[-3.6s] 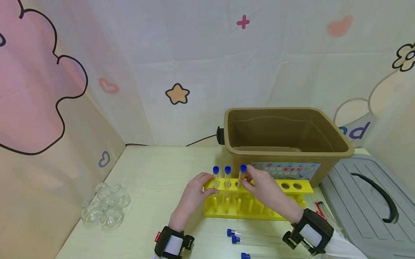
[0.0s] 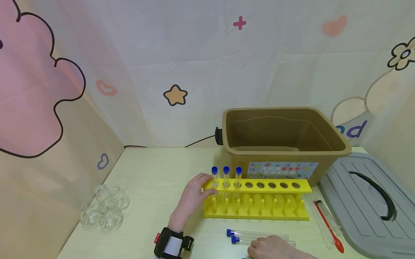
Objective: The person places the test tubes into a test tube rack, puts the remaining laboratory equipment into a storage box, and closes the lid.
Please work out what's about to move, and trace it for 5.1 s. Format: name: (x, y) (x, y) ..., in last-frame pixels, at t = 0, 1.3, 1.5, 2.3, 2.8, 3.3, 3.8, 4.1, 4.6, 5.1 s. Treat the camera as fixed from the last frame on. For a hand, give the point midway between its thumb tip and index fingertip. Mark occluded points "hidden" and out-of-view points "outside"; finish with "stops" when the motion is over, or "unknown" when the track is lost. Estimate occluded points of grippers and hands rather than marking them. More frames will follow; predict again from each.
clear test tube with blue cap: (246, 258) (273, 208) (271, 199) (262, 172) (253, 172) (253, 176) (251, 180) stops
right hand: (252, 256) (259, 205) (263, 195) (264, 167) (257, 166) (257, 171) (254, 174) (254, 175) (251, 176) (259, 177)

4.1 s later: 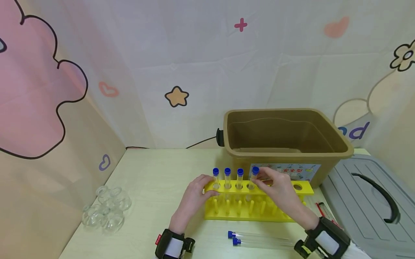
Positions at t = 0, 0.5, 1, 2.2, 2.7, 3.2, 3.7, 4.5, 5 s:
clear test tube with blue cap: (264, 243) (264, 243) (264, 243) (264, 243) (260, 244) (263, 249) (265, 249) (266, 232) (267, 196)
right hand: (255, 176) (253, 178) (261, 178) (249, 237) (249, 239) (253, 239) (252, 242) (254, 225) (257, 193)

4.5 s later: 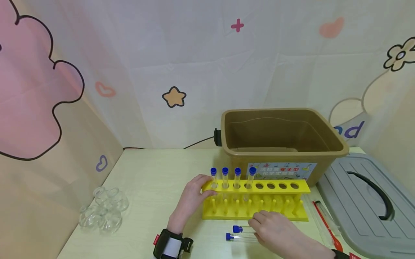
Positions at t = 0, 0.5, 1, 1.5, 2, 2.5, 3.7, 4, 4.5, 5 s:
clear test tube with blue cap: (263, 230) (265, 195) (267, 173) (266, 171) (264, 174) (263, 179) (263, 181) (259, 183) stops
right hand: (252, 224) (255, 192) (267, 171) (270, 167) (268, 172) (265, 176) (268, 177) (271, 175) (245, 212) (240, 234)

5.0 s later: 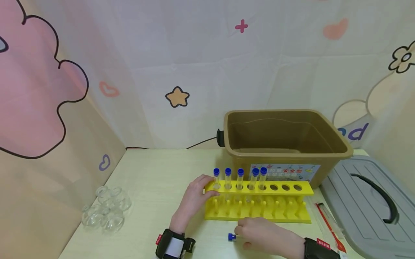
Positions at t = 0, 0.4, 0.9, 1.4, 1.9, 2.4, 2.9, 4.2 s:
clear test tube with blue cap: (258, 240) (258, 240) (250, 229) (265, 193) (286, 167) (284, 169) (280, 174) (277, 182)
right hand: (242, 235) (242, 231) (238, 221) (263, 184) (287, 163) (286, 161) (283, 169) (278, 179)

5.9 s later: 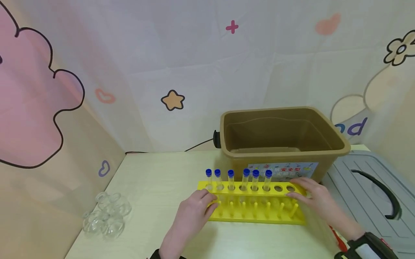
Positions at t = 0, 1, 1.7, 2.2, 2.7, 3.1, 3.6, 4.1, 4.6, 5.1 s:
clear test tube with blue cap: (231, 186) (208, 183) (192, 180) (183, 174) (176, 172) (172, 170) (164, 165) (154, 160) (142, 156) (136, 154)
clear test tube with blue cap: (244, 186) (219, 185) (202, 182) (191, 177) (184, 175) (181, 172) (171, 166) (162, 161) (150, 156) (144, 155)
clear test tube with blue cap: (254, 186) (229, 186) (212, 182) (201, 179) (193, 178) (189, 174) (179, 168) (170, 162) (158, 157) (153, 155)
clear test tube with blue cap: (267, 186) (240, 187) (222, 186) (211, 182) (202, 181) (198, 178) (188, 170) (178, 164) (166, 157) (160, 155)
yellow test tube rack: (252, 202) (227, 200) (210, 198) (199, 193) (193, 192) (189, 189) (180, 182) (171, 175) (158, 169) (153, 166)
left hand: (220, 198) (242, 201) (220, 197) (225, 191) (226, 193) (220, 189) (210, 180) (200, 172) (188, 166) (183, 160)
right hand: (288, 185) (263, 189) (254, 191) (242, 190) (234, 190) (242, 182) (296, 156) (314, 151) (310, 155) (303, 156)

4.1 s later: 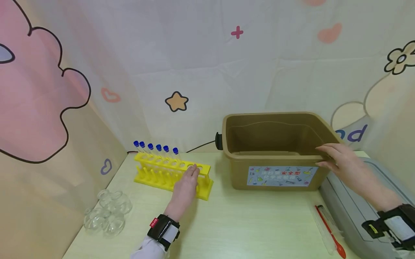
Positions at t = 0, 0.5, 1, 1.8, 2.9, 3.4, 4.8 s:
clear test tube with blue cap: (157, 160) (145, 155) (139, 153) (136, 152) stops
clear test tube with blue cap: (165, 160) (153, 155) (147, 154) (144, 152) stops
clear test tube with blue cap: (172, 162) (161, 156) (155, 154) (153, 152) stops
clear test tube with blue cap: (181, 163) (168, 157) (163, 155) (161, 153) stops
yellow test tube rack: (173, 174) (161, 168) (155, 165) (152, 163) stops
brown plastic storage box: (282, 151) (282, 151) (276, 152) (264, 155) (251, 159) (249, 160) (246, 180)
left hand: (201, 173) (190, 166) (185, 161) (183, 158) (182, 155) (181, 148) (191, 158)
right hand: (314, 155) (310, 159) (303, 160) (293, 165) (281, 169) (279, 171) (277, 198)

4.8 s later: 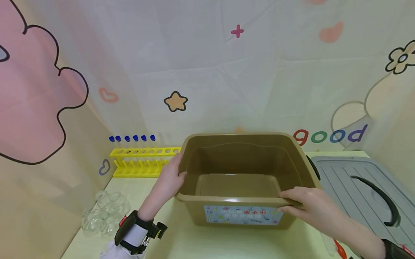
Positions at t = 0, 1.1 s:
brown plastic storage box: (246, 181) (245, 192)
right hand: (277, 200) (300, 163)

